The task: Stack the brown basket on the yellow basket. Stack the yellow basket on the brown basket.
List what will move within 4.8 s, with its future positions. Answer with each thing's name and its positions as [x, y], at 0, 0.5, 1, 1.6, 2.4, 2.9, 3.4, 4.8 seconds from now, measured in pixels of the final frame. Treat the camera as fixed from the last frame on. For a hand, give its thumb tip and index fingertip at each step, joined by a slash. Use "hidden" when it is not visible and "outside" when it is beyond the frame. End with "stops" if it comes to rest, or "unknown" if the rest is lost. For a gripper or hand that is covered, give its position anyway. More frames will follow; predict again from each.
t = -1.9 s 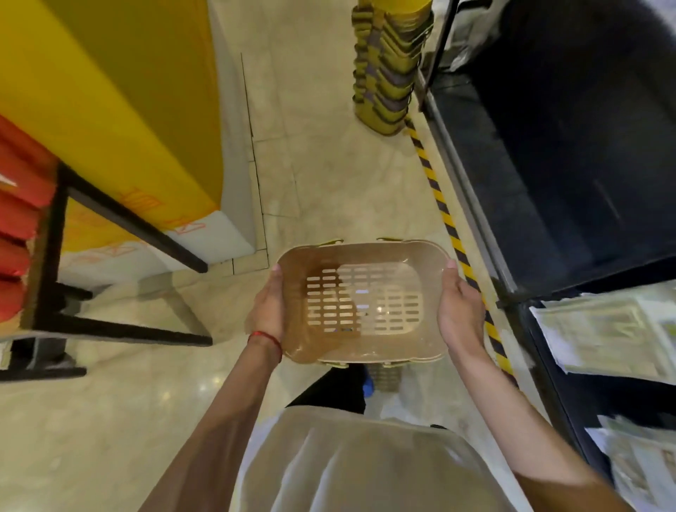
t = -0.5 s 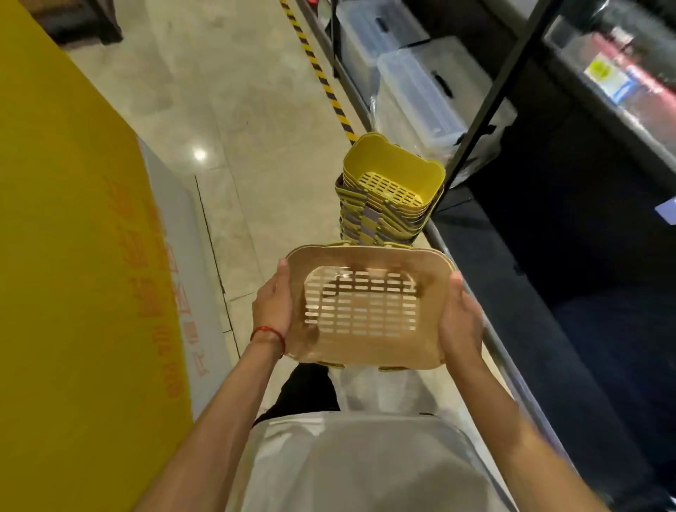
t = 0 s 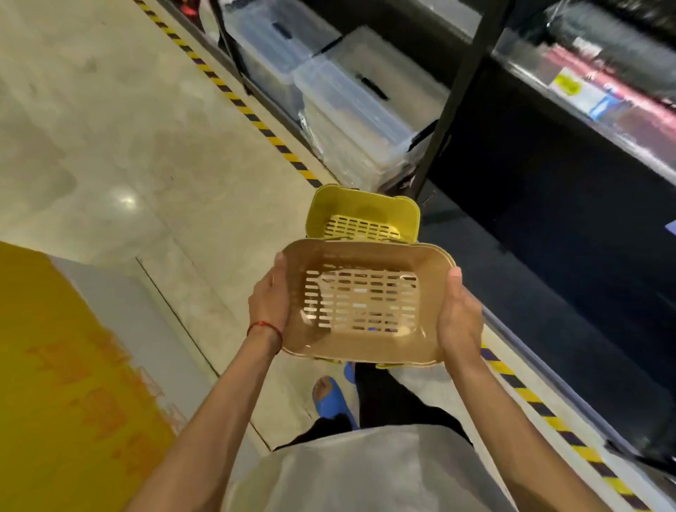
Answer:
brown plastic basket: [365, 302] [373, 208] [371, 196] [363, 213] [363, 224] [363, 224] [363, 224] hidden
left hand: [279, 251]/[300, 274] [306, 160]/[315, 180] [310, 151]/[317, 174] [309, 173]/[320, 194] [320, 203]/[309, 207] [363, 237]/[367, 221] [469, 334]/[481, 327] outside
right hand: [459, 267]/[427, 293] [449, 188]/[424, 206] [442, 176]/[421, 195] [425, 206]/[414, 217] [414, 224]/[418, 226] [409, 265]/[418, 260] [474, 412]/[483, 406] outside

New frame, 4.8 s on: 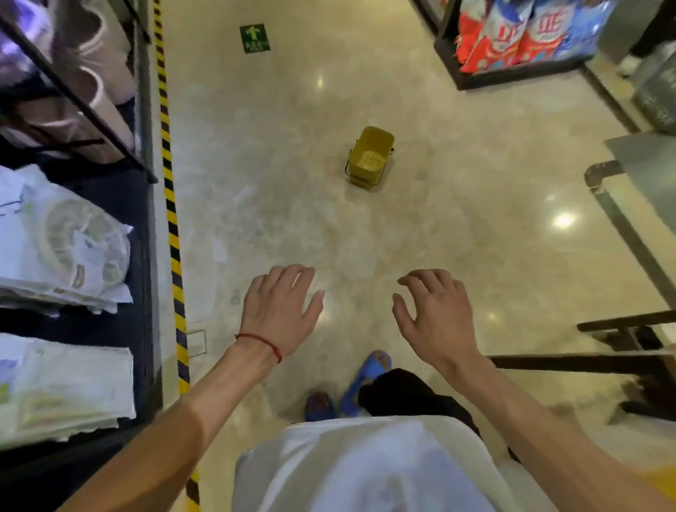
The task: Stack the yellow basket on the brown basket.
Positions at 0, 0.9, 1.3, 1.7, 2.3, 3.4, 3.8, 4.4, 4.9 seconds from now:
yellow plastic basket: [370, 157] [370, 157] [370, 157] [370, 157] [370, 157] [369, 157] [373, 148] [373, 118] [373, 118]
left hand: [316, 291]/[306, 276] [371, 64]/[359, 67] [381, 11]/[370, 17] [389, 14]/[377, 21] [380, 87]/[374, 94] [356, 163]/[354, 167] [349, 161]/[352, 168] [358, 140]/[361, 148] [387, 143]/[379, 150]
right hand: [401, 296]/[406, 285] [421, 64]/[425, 68] [422, 9]/[423, 17] [419, 5]/[418, 10] [403, 71]/[401, 73] [373, 132]/[372, 132] [380, 115]/[379, 122] [367, 71]/[376, 75] [347, 69]/[350, 84]

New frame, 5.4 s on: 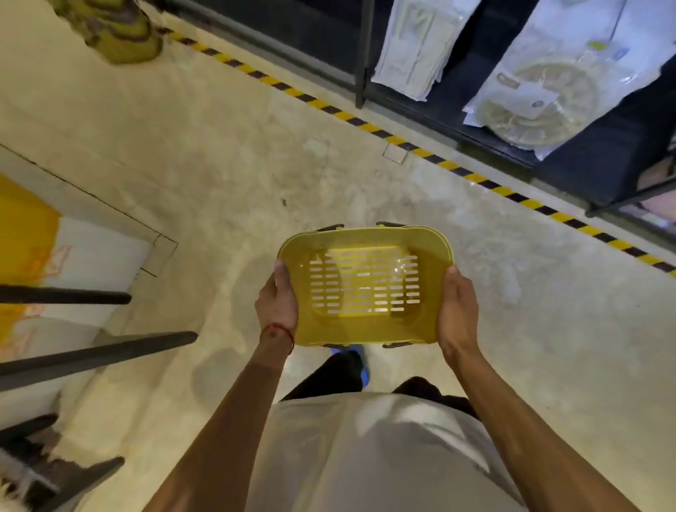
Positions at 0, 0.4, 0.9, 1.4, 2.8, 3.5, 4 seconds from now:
yellow plastic basket: [365, 286] [276, 168] [159, 34] outside outside outside outside
left hand: [274, 260]/[286, 267] [178, 152]/[209, 174] [57, 45]/[110, 89] outside outside outside outside
right hand: [453, 268]/[433, 275] [353, 129]/[334, 145] outside outside outside outside outside

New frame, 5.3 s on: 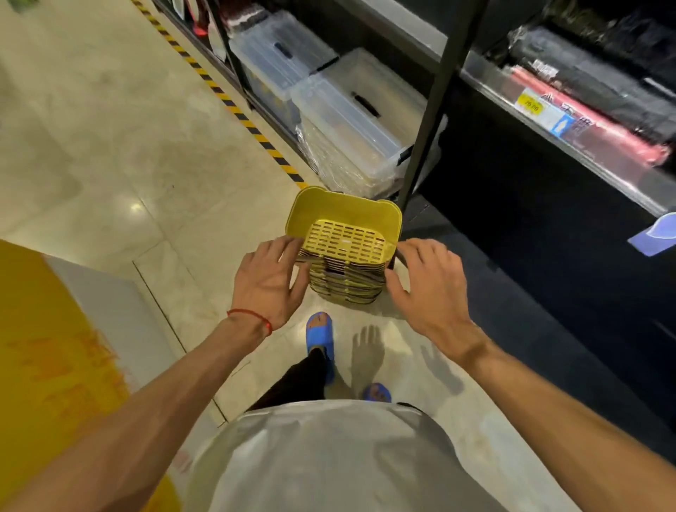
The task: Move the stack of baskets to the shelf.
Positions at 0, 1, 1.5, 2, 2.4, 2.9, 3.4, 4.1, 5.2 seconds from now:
left hand: [306, 265]/[299, 245] [280, 345]/[282, 331] [304, 344]/[303, 336] [322, 319]/[321, 310] [316, 306]/[313, 297] [310, 286]/[299, 271] [307, 281]/[311, 267] [308, 275]/[315, 264] [313, 274]/[318, 261]
right hand: [391, 268]/[401, 251] [319, 348]/[331, 338] [344, 342]/[350, 335] [348, 319]/[352, 313] [351, 314]/[354, 311] [363, 300]/[382, 290] [368, 293]/[382, 283] [365, 295]/[369, 283] [363, 291]/[364, 279]

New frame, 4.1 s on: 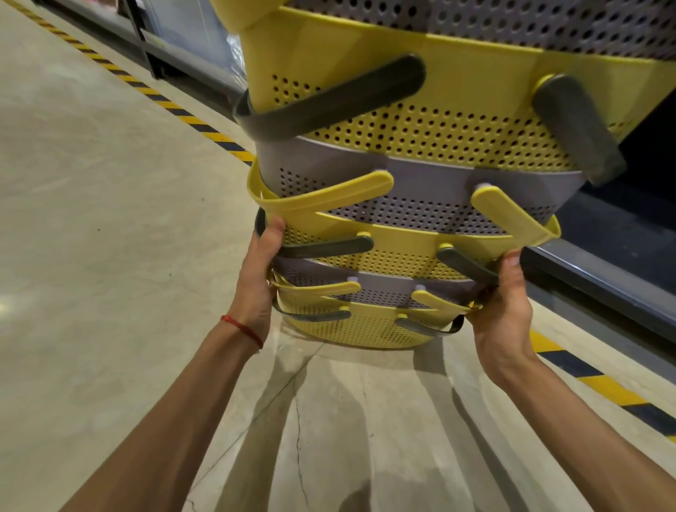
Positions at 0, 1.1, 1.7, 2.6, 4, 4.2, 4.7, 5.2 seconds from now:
stack of yellow and gray baskets: [407, 179] [412, 168] [419, 177] outside outside outside outside outside
left hand: [276, 218]/[293, 208] [294, 213]/[302, 201] [295, 223]/[313, 204] outside outside outside outside outside
right hand: [507, 252]/[478, 239] [496, 240]/[458, 230] [522, 252]/[478, 240] outside outside outside outside outside

